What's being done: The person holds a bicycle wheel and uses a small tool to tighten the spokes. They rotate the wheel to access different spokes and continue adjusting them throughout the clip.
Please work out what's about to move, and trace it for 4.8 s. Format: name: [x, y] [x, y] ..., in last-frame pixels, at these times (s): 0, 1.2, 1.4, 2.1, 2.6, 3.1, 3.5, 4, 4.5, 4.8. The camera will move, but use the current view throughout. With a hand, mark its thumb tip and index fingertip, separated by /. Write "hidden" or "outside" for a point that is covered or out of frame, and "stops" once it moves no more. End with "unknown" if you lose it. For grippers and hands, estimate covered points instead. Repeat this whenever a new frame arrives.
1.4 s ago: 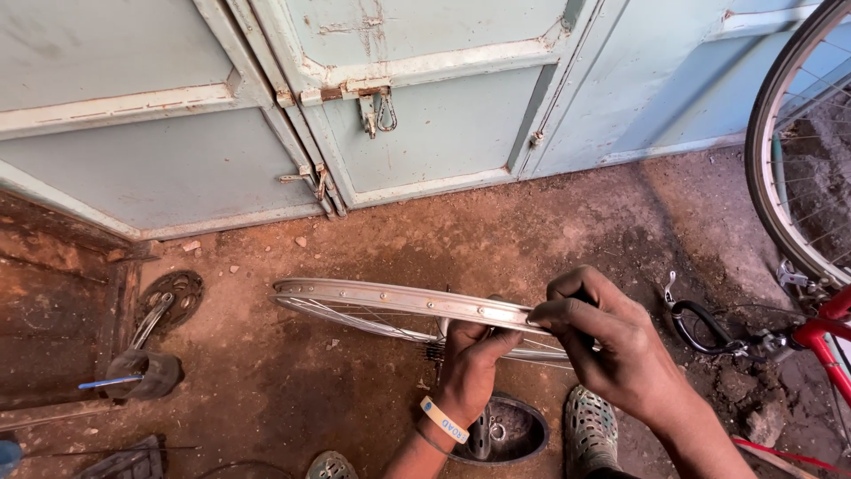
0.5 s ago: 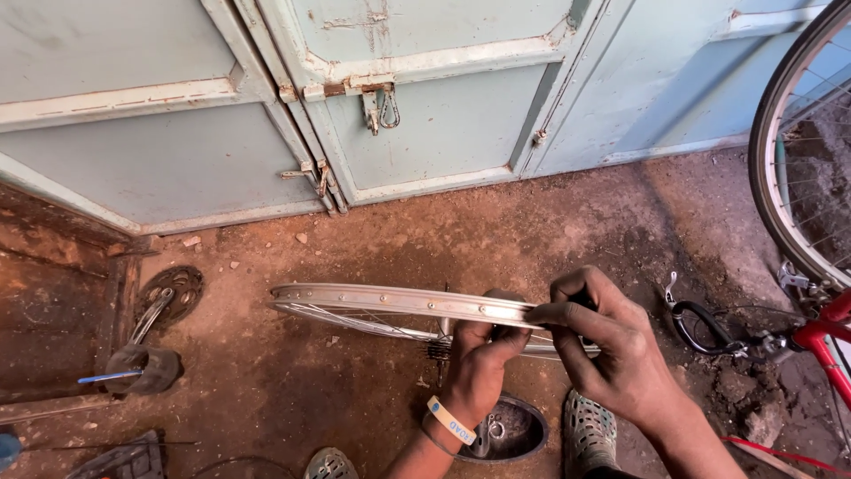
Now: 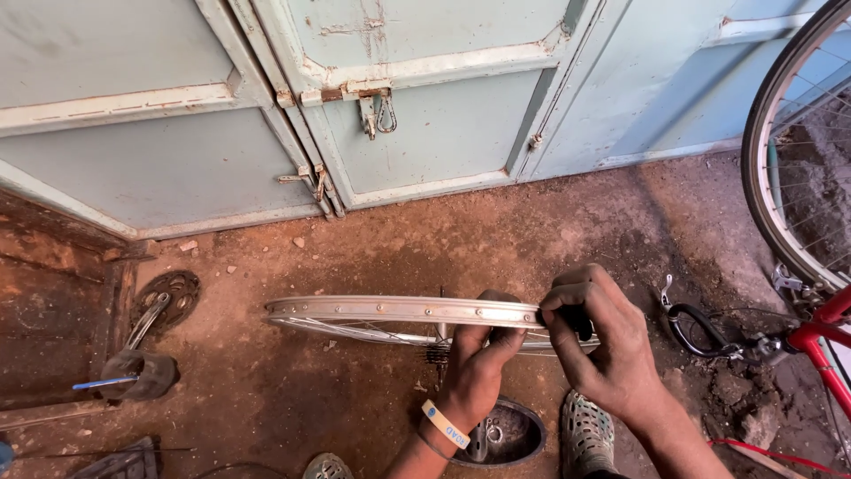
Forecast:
silver bicycle wheel without tire: [436, 326] [438, 326] [439, 329] [440, 329] [436, 330] [436, 330] [440, 319] [419, 310] [400, 311] [409, 323]
small black hand tool: [576, 322] [592, 320] [597, 319] [599, 318] [595, 321] [593, 322] [614, 304] hidden hidden hidden
left hand: [523, 325]/[526, 326] [524, 328]/[537, 307] [525, 332]/[541, 320] [527, 328]/[521, 332] [525, 327]/[530, 338] [525, 328]/[542, 324] [509, 317]/[513, 311] [458, 297]/[469, 301] [400, 284]/[401, 285] [391, 290]/[393, 292]
right hand: [553, 312]/[548, 314] [560, 303]/[566, 307] [562, 303]/[571, 306] [565, 302]/[570, 304] [563, 302]/[570, 309] [562, 302]/[570, 308] [578, 288]/[585, 280] [517, 294]/[517, 264] [506, 297]/[534, 276] [503, 300]/[534, 284]

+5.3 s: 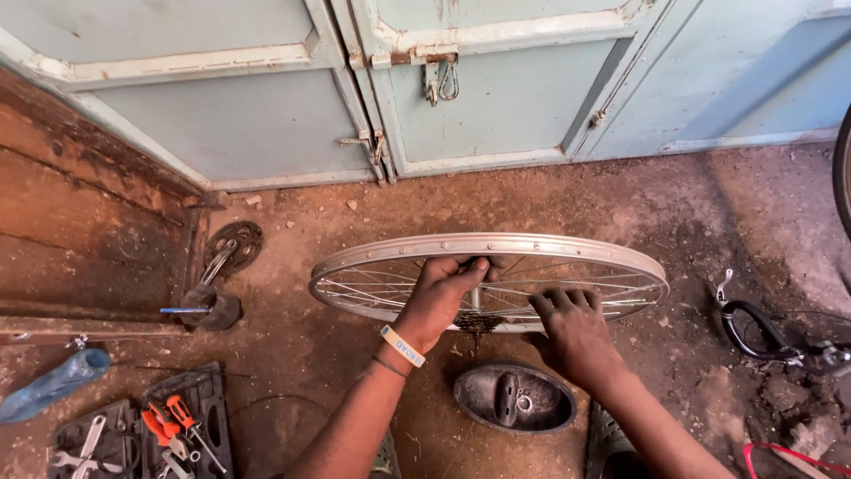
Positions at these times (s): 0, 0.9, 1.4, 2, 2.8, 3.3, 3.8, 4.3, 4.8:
silver bicycle wheel without tire: [484, 285] [480, 292] [491, 281] [496, 282] stops
left hand: [486, 264]/[499, 271] [487, 270]/[500, 268] [462, 274]/[476, 261] [506, 302]/[492, 274] [497, 269]/[500, 269] [503, 265]/[505, 261] [499, 263]/[504, 265] [492, 254]/[496, 252] [490, 257]/[492, 259]
right hand: [521, 337]/[530, 297] [574, 281]/[580, 278] [563, 267]/[573, 266] [568, 271]/[582, 270] [568, 276]/[583, 278] [568, 276]/[587, 277] [569, 274]/[587, 276] [561, 271]/[574, 276] [560, 272]/[575, 279]

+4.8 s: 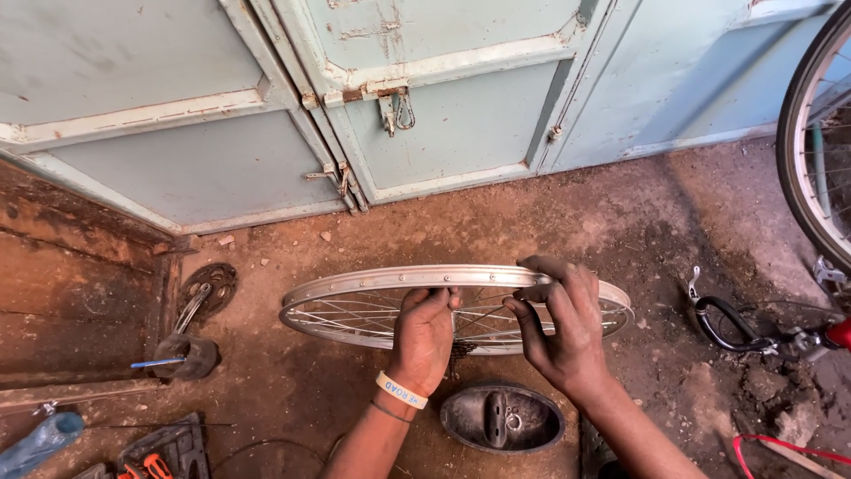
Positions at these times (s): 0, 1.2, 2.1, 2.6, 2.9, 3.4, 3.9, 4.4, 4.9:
silver bicycle wheel without tire: [455, 311] [442, 315] [425, 304] [430, 305] [445, 304] [465, 307] [450, 314] [438, 322] [427, 313]
left hand: [447, 285]/[450, 286] [483, 337]/[484, 319] [426, 318]/[447, 307] [440, 302]/[451, 299] [442, 292]/[455, 297] [451, 302]/[473, 299] [470, 317]/[488, 312] [476, 322]/[488, 329] [454, 306]/[473, 309]
right hand: [509, 297]/[523, 303] [497, 316]/[498, 309] [525, 286]/[530, 274] [466, 305]/[458, 317] [470, 313]/[471, 317] [507, 316]/[501, 312] [491, 328]/[482, 328] [482, 323]/[488, 315] [475, 331]/[471, 326]

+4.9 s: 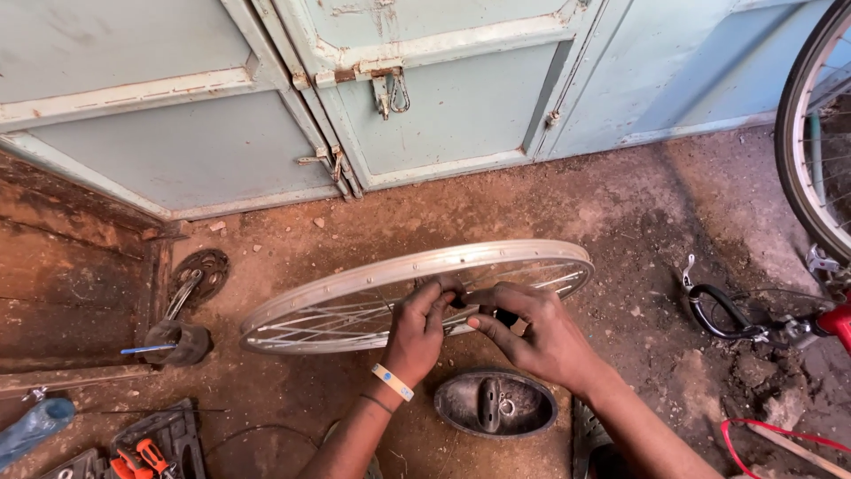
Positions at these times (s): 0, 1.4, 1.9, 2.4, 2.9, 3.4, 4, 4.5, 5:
silver bicycle wheel without tire: [420, 298] [422, 265] [427, 265] [428, 267] [427, 270] [426, 275] [408, 313] [402, 320] [393, 322]
black oval parts tray: [496, 404] [498, 423] [499, 423] [498, 422] stops
small black hand tool: [500, 315] hidden hidden hidden hidden hidden [552, 311] [545, 309] hidden
left hand: [448, 291]/[468, 295] [452, 302]/[475, 287] [453, 303]/[476, 285] [456, 303]/[474, 291] [453, 299]/[469, 293] [453, 299]/[467, 295] [444, 327]/[458, 324] [440, 300]/[457, 309] [435, 292]/[453, 303]
right hand: [469, 316]/[466, 312] [520, 424]/[523, 419] [519, 422]/[526, 437] [513, 413]/[514, 396] [507, 411]/[519, 435] [519, 414]/[515, 402] [512, 296]/[513, 286] [511, 294]/[513, 290] [455, 283]/[452, 280]

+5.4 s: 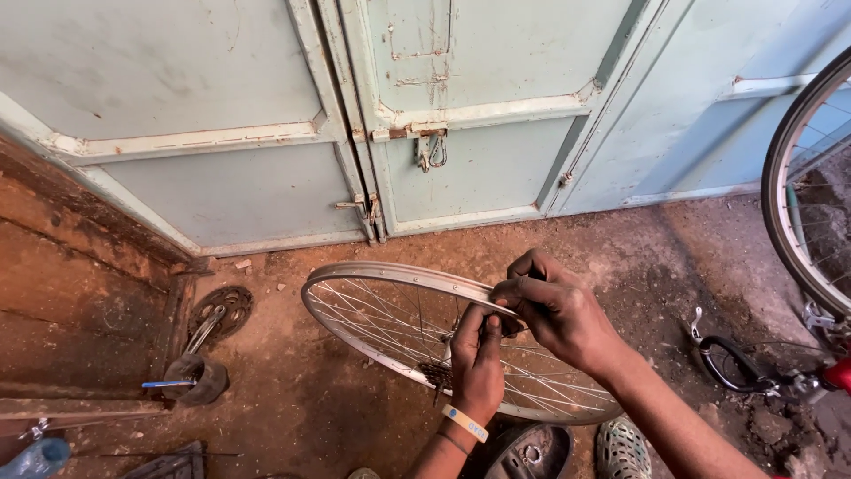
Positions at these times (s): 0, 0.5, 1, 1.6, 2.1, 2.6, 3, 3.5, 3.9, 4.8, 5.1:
small black hand tool: hidden hidden hidden hidden hidden hidden hidden hidden hidden [551, 325] [573, 317]
left hand: [494, 314]/[513, 305] [495, 317]/[515, 309] [498, 319]/[518, 319] [503, 319]/[520, 309] [508, 320]/[525, 305] [515, 315]/[516, 305] [505, 310]/[512, 303] [506, 305]/[508, 287] [501, 302]/[505, 288] [503, 319]/[505, 310] [509, 329]/[517, 324]
right hand: [509, 298]/[495, 295] [505, 301]/[493, 295] [514, 307]/[500, 304] [517, 308]/[502, 306] [522, 309]/[506, 307] [516, 311]/[511, 303] [522, 304]/[498, 300] [519, 298]/[501, 304] [518, 297]/[499, 302] [528, 310]/[518, 308] [538, 301]/[535, 307]

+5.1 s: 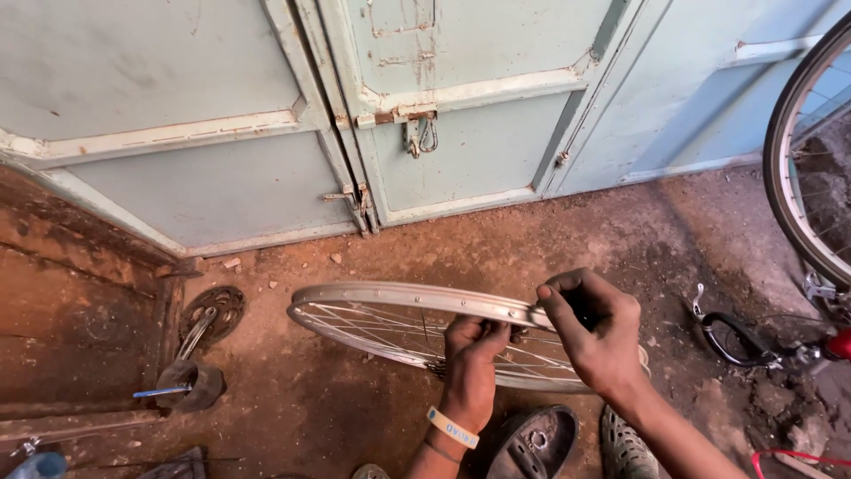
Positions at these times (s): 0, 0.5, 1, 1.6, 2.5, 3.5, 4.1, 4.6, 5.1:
silver bicycle wheel without tire: [463, 338] [471, 327] [475, 321] [481, 317] [484, 316] [470, 305] [476, 297] [525, 293] [541, 308]
small black hand tool: [582, 309] [578, 294] [584, 285] [585, 279] [589, 278] [615, 300] hidden hidden hidden
left hand: [513, 323]/[521, 317] [502, 315]/[515, 312] [511, 310]/[521, 331] [516, 310]/[527, 315] [517, 313]/[527, 307] [499, 299]/[501, 288] [501, 273]/[508, 277] [554, 294]/[564, 288] [589, 317]/[597, 305]
right hand: [544, 293]/[541, 299] [536, 278]/[535, 291] [548, 269]/[548, 281] [552, 261]/[553, 275] [558, 260]/[557, 275] [580, 279]/[582, 289] [544, 457]/[546, 460] [537, 460]/[529, 437] [553, 449]/[558, 434]

